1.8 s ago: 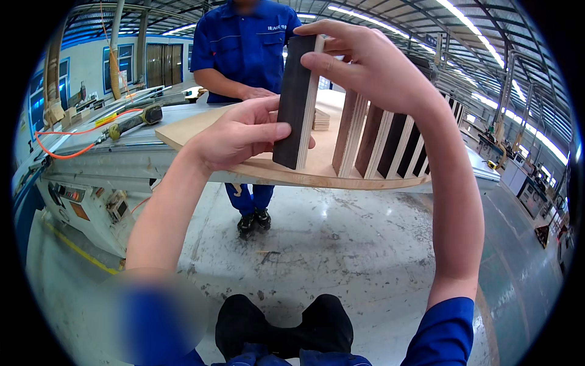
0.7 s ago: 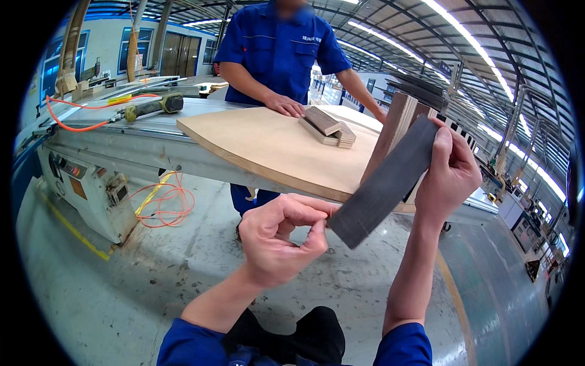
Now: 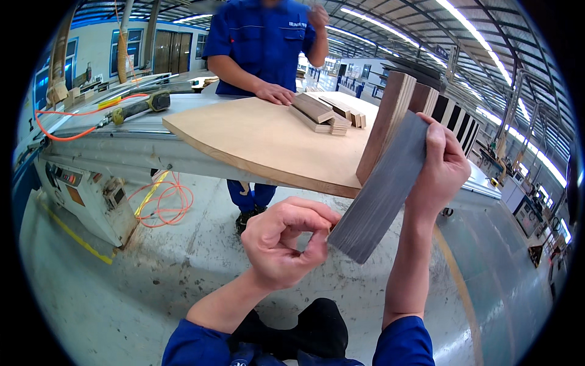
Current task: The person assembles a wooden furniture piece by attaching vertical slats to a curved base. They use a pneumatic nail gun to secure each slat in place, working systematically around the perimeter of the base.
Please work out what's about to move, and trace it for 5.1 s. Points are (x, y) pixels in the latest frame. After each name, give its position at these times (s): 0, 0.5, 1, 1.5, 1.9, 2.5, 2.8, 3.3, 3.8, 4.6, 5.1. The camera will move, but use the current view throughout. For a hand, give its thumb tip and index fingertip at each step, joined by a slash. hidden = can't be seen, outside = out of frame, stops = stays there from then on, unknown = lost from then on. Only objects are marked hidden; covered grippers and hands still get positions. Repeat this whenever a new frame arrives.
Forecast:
dark-faced plywood slat: (380, 189) (343, 217) (336, 228) (335, 239) (211, 103) (353, 120) (358, 117) (353, 120) stops
left hand: (321, 229)/(323, 220) (278, 249)/(315, 241) (281, 238)/(315, 239) (303, 260)/(307, 224) (285, 181)/(276, 137) (349, 180)/(345, 161) (350, 182)/(349, 160) (337, 186)/(338, 167) (334, 188)/(337, 165) (336, 191)/(338, 166) (332, 190)/(330, 166)
right hand: (434, 121)/(421, 113) (387, 184)/(390, 168) (367, 204)/(374, 188) (365, 229)/(368, 204) (444, 87)/(433, 63) (365, 76)/(372, 63) (369, 76)/(380, 62) (362, 79)/(376, 70) (363, 78)/(383, 72) (356, 82)/(371, 62) (365, 83)/(384, 82)

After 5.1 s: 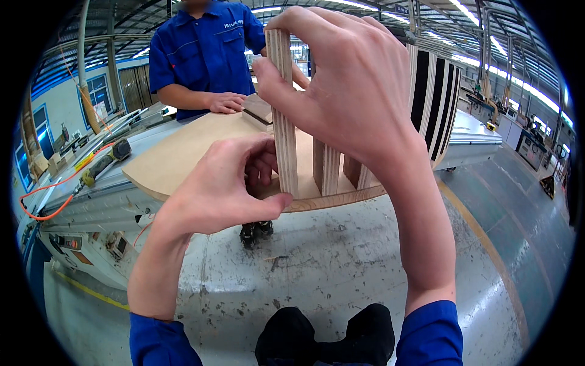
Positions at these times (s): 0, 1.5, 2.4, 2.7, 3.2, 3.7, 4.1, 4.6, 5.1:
dark-faced plywood slat: (282, 117) (287, 116) (288, 116) (287, 117) (286, 115) (287, 115) (295, 117) (281, 117) (286, 118)
left hand: (289, 205)/(282, 176) (295, 205)/(296, 161) (289, 202)/(293, 169) (294, 203)/(294, 170) (289, 207)/(285, 177) (307, 209)/(294, 159) (298, 213)/(290, 146) (105, 156)/(98, 141) (107, 162)/(101, 157)
right hand: (276, 65)/(304, 54) (272, 76)/(292, 51) (271, 75)/(287, 43) (271, 75)/(285, 41) (269, 74)/(283, 36) (273, 72)/(286, 34) (288, 59)/(301, 26) (265, 66)/(281, 31) (274, 60)/(298, 40)

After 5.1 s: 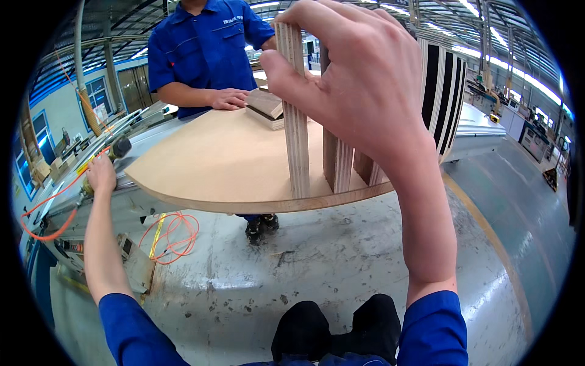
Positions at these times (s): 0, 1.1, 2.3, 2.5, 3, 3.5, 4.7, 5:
yellow-green pneumatic nail gun with orange hose: (108, 160) (305, 259) (330, 257) (331, 256) (331, 257) (332, 263) (334, 269) (333, 271)
left hand: (109, 165)/(102, 160) (288, 255)/(302, 245) (306, 250)/(323, 243) (307, 248)/(324, 240) (307, 249)/(324, 246) (308, 253)/(324, 250) (311, 262)/(328, 259) (310, 263)/(326, 259)
right hand: (280, 53)/(304, 31) (283, 49)/(306, 22) (264, 50)/(287, 14) (263, 51)/(291, 13) (277, 49)/(301, 22) (278, 52)/(303, 26) (279, 52)/(300, 18) (280, 48)/(302, 25)

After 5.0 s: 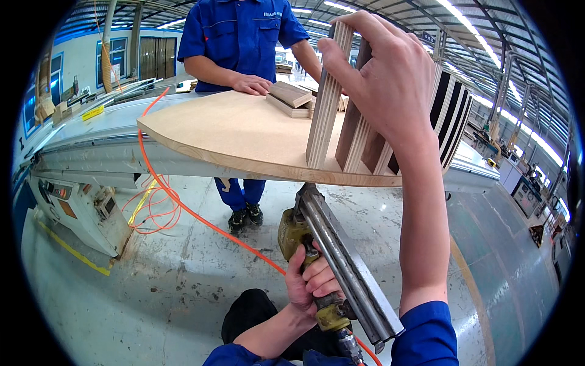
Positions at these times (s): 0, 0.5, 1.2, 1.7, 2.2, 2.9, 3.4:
yellow-green pneumatic nail gun with orange hose: (320, 258) (319, 259) (319, 262) (142, 244) (101, 133) (129, 113) (131, 110)
left hand: (298, 248)/(316, 246) (296, 248)/(315, 246) (295, 243)/(313, 241) (153, 240)/(160, 224) (104, 143)/(108, 113) (127, 120)/(137, 104) (220, 103)/(227, 93)
right hand: (328, 43)/(348, 32) (328, 43)/(349, 32) (323, 46)/(347, 27) (302, 174)/(312, 93) (319, 157)/(309, 112) (322, 181)/(339, 124) (324, 186)/(314, 177)

